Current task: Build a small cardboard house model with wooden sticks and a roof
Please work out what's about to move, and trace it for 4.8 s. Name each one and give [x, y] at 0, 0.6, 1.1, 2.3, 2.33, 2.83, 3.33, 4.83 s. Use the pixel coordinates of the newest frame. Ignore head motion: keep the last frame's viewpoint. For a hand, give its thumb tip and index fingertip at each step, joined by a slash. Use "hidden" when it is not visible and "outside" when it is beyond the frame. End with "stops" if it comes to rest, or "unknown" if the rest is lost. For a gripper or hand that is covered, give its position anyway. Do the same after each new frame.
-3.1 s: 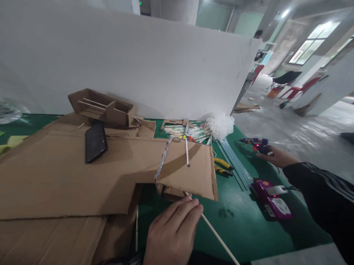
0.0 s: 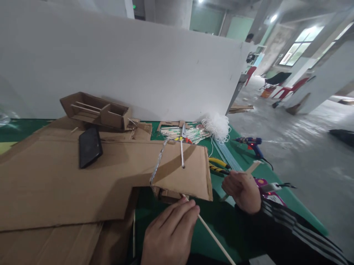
wooden stick: [242, 179] [233, 176] [245, 182] [246, 199] [246, 200] [246, 217] [251, 223] [286, 182]
wooden stick: [243, 180] [234, 177] [246, 184] [247, 202] [246, 203] [247, 220] [252, 226] [287, 184]
clear plastic chopstick wrapper: [241, 181] [233, 180] [243, 184] [243, 201] [242, 202] [242, 217] [244, 223] [224, 243]
right hand: [231, 169]/[244, 188] [228, 177]/[226, 179] [249, 167]/[247, 187] [218, 194]/[211, 211] [218, 192]/[209, 211] [208, 212]/[200, 210] [221, 219]/[203, 211] [302, 150]/[284, 170]

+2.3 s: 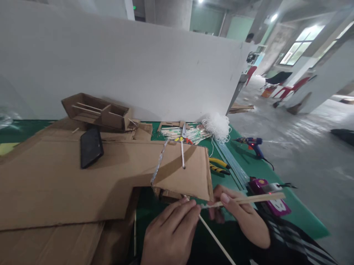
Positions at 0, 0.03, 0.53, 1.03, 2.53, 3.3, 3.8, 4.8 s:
wooden stick: [246, 199] [245, 200] [246, 217] [250, 222] [285, 182] hidden hidden [291, 197]
wooden stick: [246, 202] [245, 202] [246, 220] [251, 226] [286, 185] [219, 187] [222, 181] [224, 182]
clear plastic chopstick wrapper: [242, 201] [242, 202] [242, 217] [244, 222] [223, 242] [220, 243] [220, 243] [218, 241]
left hand: [196, 217]/[202, 210] [196, 216]/[202, 209] [196, 220]/[201, 208] [193, 217]/[199, 210] [187, 213]/[199, 210] [186, 213]/[198, 210] [188, 215]/[199, 211] [189, 215]/[199, 210]
right hand: [218, 194]/[211, 211] [218, 193]/[209, 211] [208, 212]/[201, 210] [221, 219]/[203, 211] [301, 150]/[284, 170] [205, 187]/[199, 185] [214, 186]/[216, 189] [310, 218]/[280, 207]

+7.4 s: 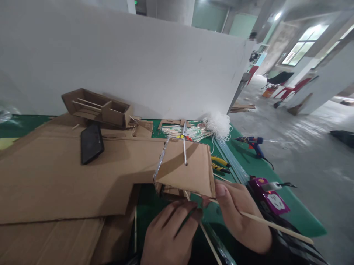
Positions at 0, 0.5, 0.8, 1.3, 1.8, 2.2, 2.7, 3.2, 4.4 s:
wooden stick: [205, 232] [196, 230] [190, 230] stops
wooden stick: [248, 215] [246, 214] [246, 215] [242, 228] [240, 222] [239, 222] [237, 228] [219, 230] [218, 231]
clear plastic chopstick wrapper: [218, 243] [216, 252] [208, 246] [206, 242] stops
left hand: [193, 220]/[205, 210] [190, 242]/[203, 231] [180, 230]/[194, 221] [180, 221]/[192, 215] [180, 218]/[192, 212] [179, 217]/[192, 213] [177, 217]/[192, 214] [180, 218]/[193, 214] [180, 218]/[192, 211]
right hand: [213, 186]/[205, 210] [214, 184]/[206, 207] [215, 190]/[206, 210] [214, 203]/[203, 211] [221, 200]/[204, 207] [229, 200]/[205, 207] [217, 211]/[204, 212] [205, 222]/[197, 211] [211, 228]/[200, 218]

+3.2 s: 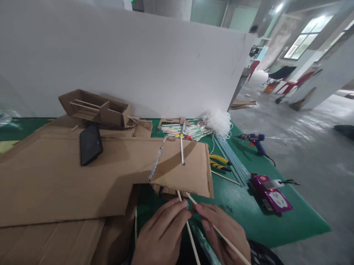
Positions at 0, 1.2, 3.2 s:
wooden stick: [189, 230] [188, 230] [115, 189]
wooden stick: [218, 231] [218, 231] [209, 223]
clear plastic chopstick wrapper: [204, 242] [203, 242] [125, 216]
left hand: [179, 219]/[192, 214] [180, 218]/[192, 212] [109, 179]/[123, 174]
right hand: [205, 222]/[196, 211] [211, 228]/[200, 219] [211, 223]/[197, 220]

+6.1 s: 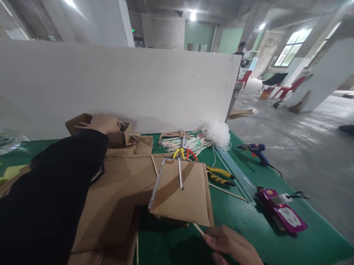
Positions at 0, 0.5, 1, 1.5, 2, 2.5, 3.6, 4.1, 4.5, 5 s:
left hand: [124, 126]/[123, 120] [123, 130]/[121, 124] [125, 126]/[119, 128] [181, 229]/[192, 187] [172, 199]/[196, 187] [172, 200]/[195, 187] [172, 243]/[181, 220] stops

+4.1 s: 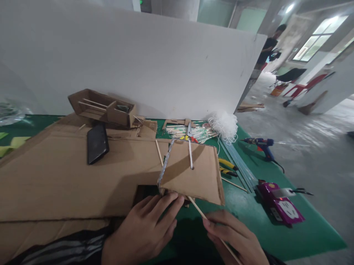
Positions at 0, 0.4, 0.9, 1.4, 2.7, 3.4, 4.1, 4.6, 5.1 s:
wooden stick: [215, 230] [215, 230] [214, 231] [221, 230] [222, 234] [224, 235] [226, 234] [229, 235] [216, 233]
left hand: [173, 220]/[183, 201] [173, 218]/[183, 200] [173, 219]/[183, 201] [173, 218]/[184, 200] [174, 210]/[178, 200] [169, 209]/[179, 199] stops
right hand: [213, 231]/[203, 228] [214, 232]/[204, 230] [214, 235]/[201, 230] [215, 229]/[204, 220] [213, 232]/[207, 219] [218, 235]/[208, 219] [218, 232]/[209, 218] [228, 238]/[215, 222] [225, 247]/[216, 228]

